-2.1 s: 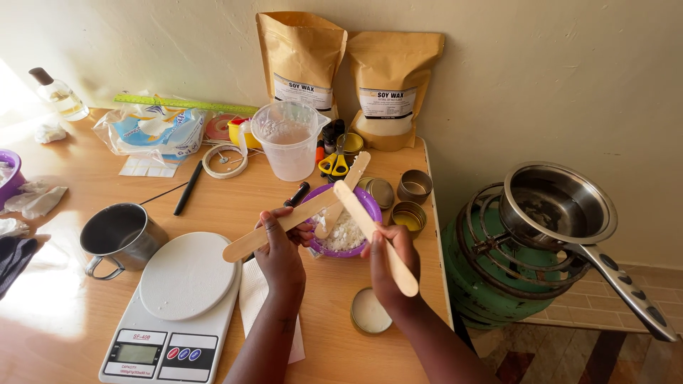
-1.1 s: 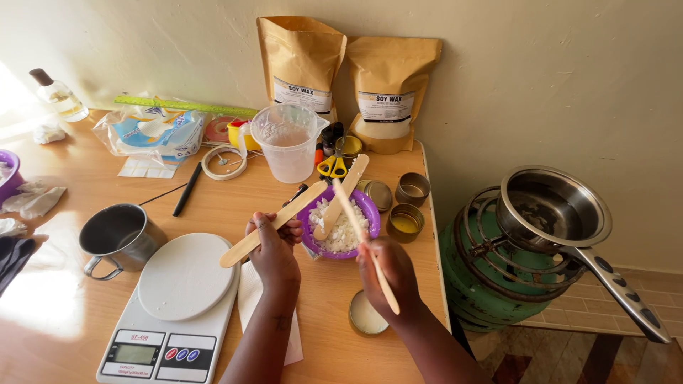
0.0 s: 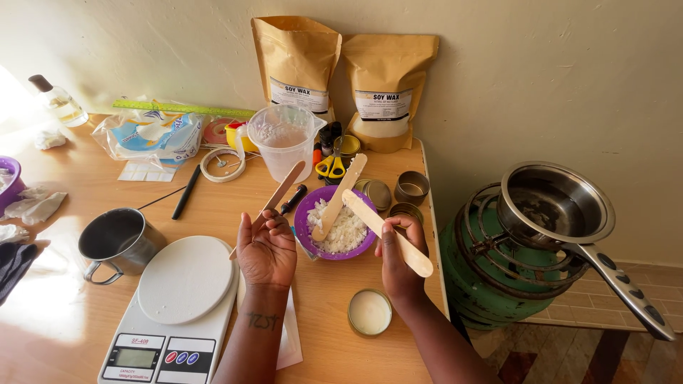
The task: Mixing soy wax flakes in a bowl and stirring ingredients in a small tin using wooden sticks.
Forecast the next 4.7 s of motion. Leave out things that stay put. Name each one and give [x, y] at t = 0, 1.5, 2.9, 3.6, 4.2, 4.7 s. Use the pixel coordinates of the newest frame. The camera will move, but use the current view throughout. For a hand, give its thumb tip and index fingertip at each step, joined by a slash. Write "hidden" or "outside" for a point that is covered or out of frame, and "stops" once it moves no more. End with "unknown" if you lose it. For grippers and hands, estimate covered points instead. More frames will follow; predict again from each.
wooden craft stick: [268, 210] [240, 204] [246, 218] stops
wooden craft stick: [386, 233] [382, 232] [396, 259] [387, 233] [382, 234] [397, 241]
small round tin of white wax: [369, 313] [369, 313] [377, 307] [375, 300] stops
left hand: [245, 216]/[262, 214] [200, 220]/[233, 205] [356, 327]/[371, 292] [366, 329]/[382, 285] [367, 334]/[377, 284] [361, 334]/[378, 282]
right hand: [389, 227]/[387, 225] [385, 228]/[382, 223] [392, 245]/[379, 262] [380, 199]/[382, 228] [370, 196]/[371, 225] [395, 204]/[387, 233]

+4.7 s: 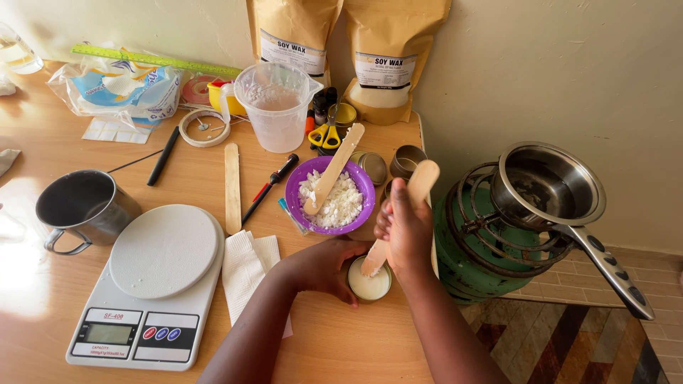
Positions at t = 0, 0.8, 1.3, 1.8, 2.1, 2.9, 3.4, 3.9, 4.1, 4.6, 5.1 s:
wooden craft stick: [399, 219] [422, 231] [441, 236] [457, 237] [451, 240] [421, 221] [417, 220] [407, 228] [425, 230] [424, 227] [406, 232]
left hand: [356, 313]/[374, 260] [362, 308]/[372, 261] stops
right hand: [399, 179]/[388, 210] [433, 196]/[416, 228] [449, 209]/[438, 243] [463, 199]/[449, 232] [461, 201]/[442, 236] [436, 183]/[419, 212] [430, 179]/[416, 208] [418, 187]/[407, 215] [443, 191]/[422, 219] [445, 190]/[423, 215] [413, 189]/[402, 221]

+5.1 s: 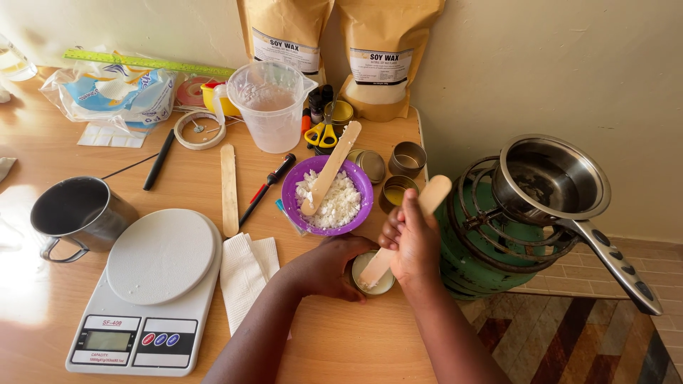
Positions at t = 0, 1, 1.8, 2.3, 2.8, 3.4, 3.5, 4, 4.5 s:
wooden craft stick: [404, 231] [417, 245] [429, 238] [424, 247] [415, 238] [425, 254] [419, 251] [431, 245] [406, 246]
right hand: [412, 187]/[401, 219] [397, 219]/[397, 257] [407, 215]/[418, 249] [404, 219]/[406, 255] [391, 226]/[412, 253] [406, 226]/[408, 260] [395, 225]/[403, 261] [408, 224]/[416, 258] [380, 238]/[403, 263]

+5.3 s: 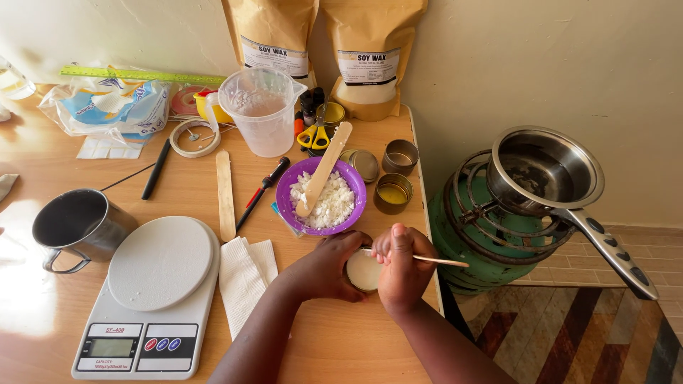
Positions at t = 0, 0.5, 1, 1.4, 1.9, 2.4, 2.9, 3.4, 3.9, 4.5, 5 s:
wooden craft stick: [413, 257] [399, 237] [425, 242] [409, 236] [420, 239] [414, 238] [406, 241] [417, 237] [411, 238] [425, 234] [338, 210]
left hand: [364, 303]/[372, 249] [354, 304]/[367, 254] [364, 305]/[369, 243] [360, 299]/[367, 249] [358, 299]/[369, 248] [355, 299]/[369, 248] [353, 298]/[367, 253] [351, 295]/[372, 252] [351, 295]/[373, 250] [354, 313]/[360, 234] [341, 226]/[320, 194]
right hand: [397, 223]/[388, 259] [375, 233]/[400, 252] [412, 215]/[414, 249] [390, 215]/[403, 245] [405, 215]/[413, 246] [390, 221]/[408, 248] [383, 223]/[394, 252] [398, 219]/[410, 247] [390, 223]/[407, 248] [422, 204]/[418, 241] [302, 201]/[317, 216]

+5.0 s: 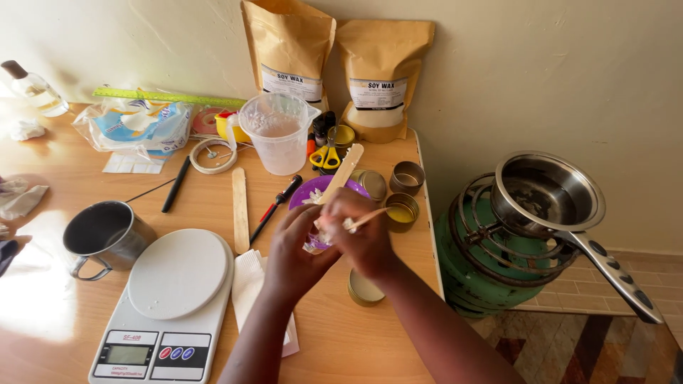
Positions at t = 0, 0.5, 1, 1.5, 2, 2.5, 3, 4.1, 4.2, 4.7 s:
wooden craft stick: [350, 225] [263, 226] [239, 223] [231, 225] [234, 228] [255, 218] [264, 220] [277, 225] [277, 224] [271, 227]
wax-flecked wooden craft stick: [341, 177] [326, 189] [326, 191] [347, 178] [353, 177] [371, 156] [393, 199] [371, 221] [372, 221] [382, 211]
left hand: [352, 241]/[332, 210] [294, 205]/[298, 209] [248, 208]/[275, 208] [239, 208]/[268, 204] [245, 208]/[271, 205] [267, 205]/[282, 200] [272, 207]/[285, 200] [277, 210]/[295, 204] [276, 210]/[295, 205] [270, 209]/[289, 203]
right hand: [317, 216]/[331, 231] [337, 197]/[329, 169] [338, 189]/[327, 189] [354, 180]/[347, 185] [362, 193]/[348, 173] [362, 170]/[371, 154] [395, 196]/[404, 192] [361, 221]/[357, 213] [362, 221]/[358, 212] [371, 212]/[366, 204]

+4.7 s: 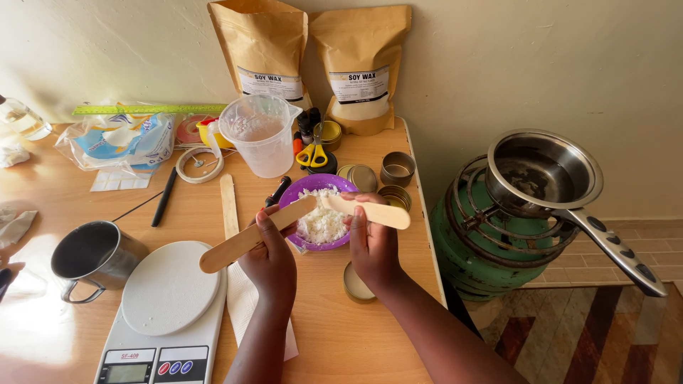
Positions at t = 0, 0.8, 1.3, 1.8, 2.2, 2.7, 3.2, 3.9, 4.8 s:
wooden craft stick: [259, 234] [270, 240] [292, 240] [300, 252] [315, 254] [315, 266] [297, 249] [311, 257] [305, 268]
wax-flecked wooden craft stick: [367, 210] [371, 210] [376, 209] [368, 211] [385, 212] [369, 212] [392, 213] [389, 216] [372, 208]
left hand: [256, 216]/[276, 208] [273, 220]/[288, 211] [296, 218]/[303, 208] [308, 231]/[313, 216] [327, 229]/[327, 218] [330, 244]/[334, 228] [306, 225]/[304, 213] [319, 234]/[317, 220] [314, 247]/[320, 227]
right hand: [360, 211]/[354, 203] [366, 208]/[359, 199] [378, 206]/[372, 201] [368, 206]/[361, 203] [380, 209]/[374, 205] [363, 208]/[362, 204] [389, 209]/[388, 205] [385, 211]/[384, 209] [368, 205]/[370, 201]

